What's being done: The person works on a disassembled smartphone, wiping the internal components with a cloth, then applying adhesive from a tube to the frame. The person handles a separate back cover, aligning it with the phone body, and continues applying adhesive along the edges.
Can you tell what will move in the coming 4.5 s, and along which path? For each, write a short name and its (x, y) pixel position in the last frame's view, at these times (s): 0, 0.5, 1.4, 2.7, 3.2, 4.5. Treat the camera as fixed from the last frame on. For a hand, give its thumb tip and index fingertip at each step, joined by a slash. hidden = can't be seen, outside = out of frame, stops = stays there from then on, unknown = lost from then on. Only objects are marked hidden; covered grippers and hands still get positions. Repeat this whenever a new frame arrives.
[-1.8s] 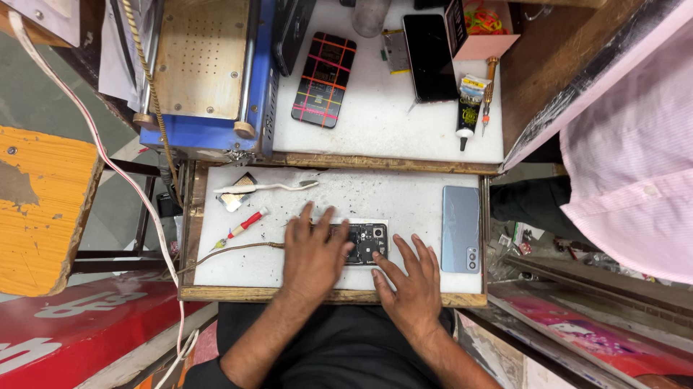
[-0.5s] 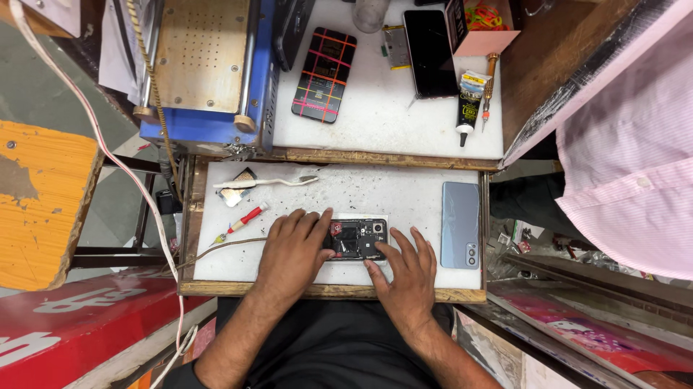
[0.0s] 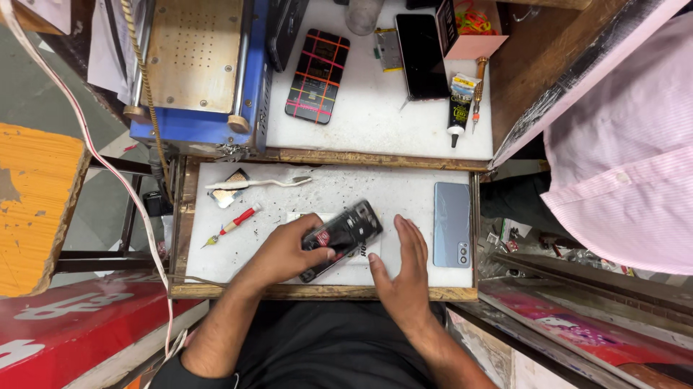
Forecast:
black smartphone with exposed internals: (339, 240) (330, 236) (321, 236) (324, 235) (323, 235) (327, 232)
gold braided charging cable: (208, 282) (235, 301) (235, 302) (236, 300) (237, 303) (242, 302)
left hand: (331, 257)/(322, 240) (330, 251)/(323, 229) (324, 248)/(319, 215) (328, 248)/(316, 210) stops
right hand: (374, 256)/(400, 219) (351, 249)/(352, 215) (339, 261)/(344, 212) (344, 256)/(338, 219) (342, 255)/(338, 215) (353, 239)/(346, 217)

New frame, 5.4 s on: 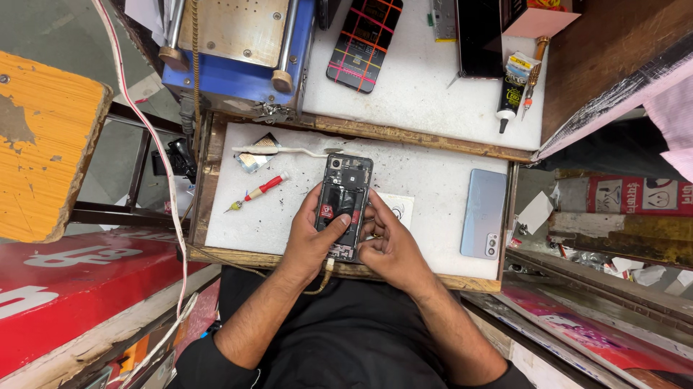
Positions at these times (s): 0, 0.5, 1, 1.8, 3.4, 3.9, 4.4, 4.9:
black smartphone with exposed internals: (343, 206) (343, 208) (339, 205) (339, 205) (360, 222) (362, 211) (346, 208) (346, 217)
gold braided charging cable: (258, 272) (259, 273) (260, 274) (262, 274) hidden (250, 226) (242, 184) (273, 180)
left hand: (350, 217)/(340, 183) (348, 218)/(337, 183) (345, 215)/(333, 182) (348, 216)/(330, 182) (348, 241)/(368, 204) (346, 224)/(359, 197) (314, 236)/(310, 218) (346, 205)/(342, 182)
right hand: (364, 249)/(370, 192) (365, 233)/(366, 191) (369, 277)/(357, 245) (363, 253)/(364, 217) outside (361, 227)/(359, 171) (356, 215)/(356, 200) (374, 228)/(367, 213)

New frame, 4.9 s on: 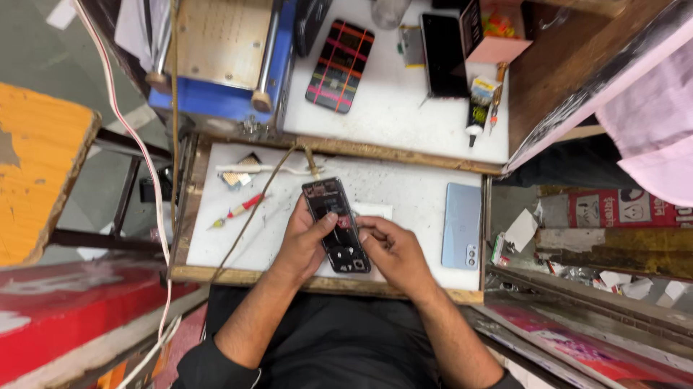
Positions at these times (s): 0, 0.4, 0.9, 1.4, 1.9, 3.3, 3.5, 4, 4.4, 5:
white toothbrush: (270, 169) (270, 169) (270, 169) (270, 169) (270, 169) (270, 169) (272, 159) (269, 256) (290, 236) (297, 219)
gold braided charging cable: (264, 190) (257, 190) (200, 263) (200, 263) (205, 237) (199, 245) stops
white printed card: (363, 217) (339, 239) (315, 262) (285, 255) (291, 209) (328, 225) stops
left hand: (335, 213)/(331, 192) (339, 211)/(333, 190) (285, 243)/(278, 214) (316, 255)/(303, 243) (316, 265)/(299, 242) (195, 225)/(198, 201) (247, 177)/(250, 158) (266, 281)/(264, 244) (286, 276)/(287, 235) (299, 249)/(306, 208)
right hand: (362, 236)/(356, 222) (358, 210)/(358, 212) (356, 205)/(349, 198) (354, 209)/(346, 207) (354, 207)/(345, 203) (345, 256)/(345, 204) (344, 256)/(345, 206) (343, 254)/(346, 207) (342, 253)/(346, 209) (347, 248)/(359, 190)

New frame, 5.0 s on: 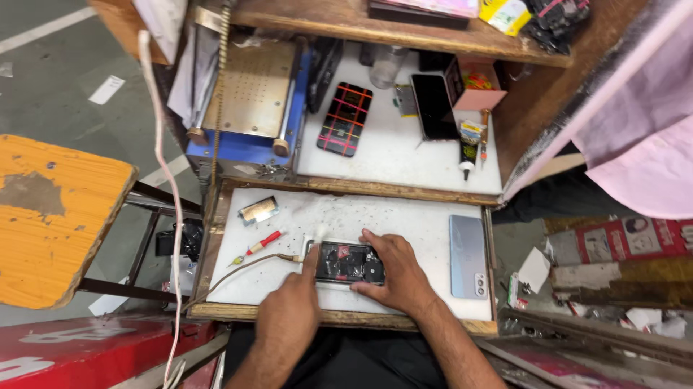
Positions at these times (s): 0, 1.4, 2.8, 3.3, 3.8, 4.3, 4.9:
white toothbrush: (312, 259) (361, 294) (273, 311) (291, 307) (283, 303) (270, 295) (287, 298)
left hand: (314, 287)/(319, 248) (351, 324)/(363, 289) (274, 344)/(280, 308) (277, 341)/(292, 306) (262, 309)/(276, 290) (255, 305)/(261, 289) (297, 300)/(291, 281)
right hand: (359, 285)/(367, 229) (403, 243)/(398, 222) (387, 255)/(375, 247) (369, 265)/(360, 256) (364, 276)/(354, 266) (366, 274)/(357, 262) (354, 329)/(356, 308)

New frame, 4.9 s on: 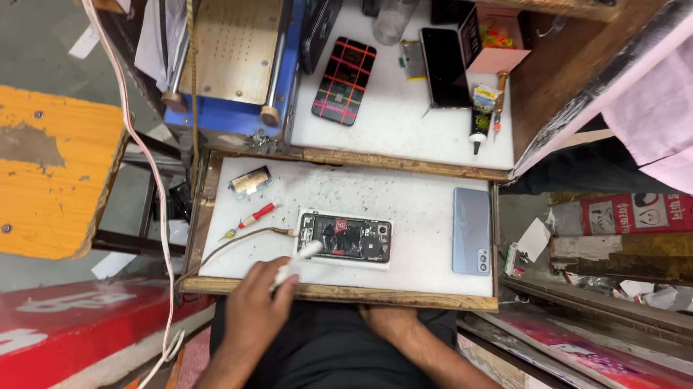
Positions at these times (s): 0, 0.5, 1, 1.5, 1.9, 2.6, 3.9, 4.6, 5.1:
white toothbrush: (285, 270) (339, 266) (304, 249) (263, 246) (262, 245) (326, 263) (227, 278) (253, 266) (249, 199)
left hand: (294, 275)/(286, 256) (323, 266)/(331, 254) (298, 260)/(300, 250) (268, 251)/(261, 251) (271, 249)/(261, 252) (318, 271)/(322, 252) (238, 277)/(224, 263) (259, 289)/(254, 253) (245, 208)/(242, 193)
right hand: (353, 300)/(356, 279) (391, 280)/(370, 268) (362, 268)/(349, 251) (334, 261)/(330, 241) (340, 256)/(332, 240) (359, 251)/(332, 240) (344, 252)/(329, 237) (335, 258)/(332, 239) (346, 259)/(335, 237)

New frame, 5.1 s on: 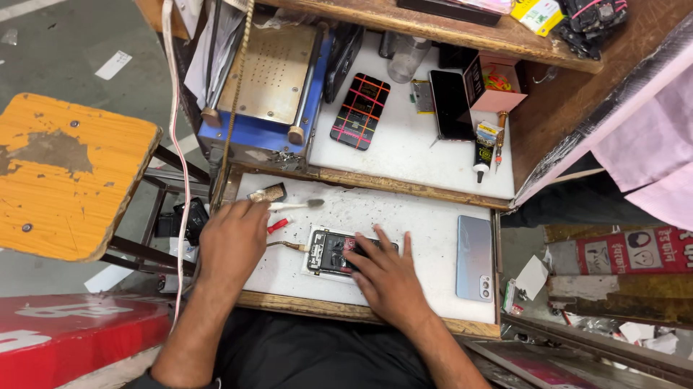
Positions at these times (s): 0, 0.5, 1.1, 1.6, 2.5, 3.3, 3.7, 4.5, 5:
white toothbrush: (275, 206) (285, 193) stops
left hand: (268, 216)/(267, 201) (290, 161)/(276, 159) (302, 256)/(303, 249) (322, 274)/(322, 268) (333, 278)/(337, 268) (357, 311)/(354, 306) (299, 237)/(290, 234) (301, 244)/(296, 233) (295, 215)/(297, 206)
right hand: (357, 275)/(348, 252) (390, 258)/(385, 245) (372, 273)/(371, 249) (362, 286)/(365, 245) (362, 286)/(366, 245) (365, 311)/(367, 305) (386, 351)/(393, 352) (401, 339)/(398, 324) (403, 341)/(400, 328)

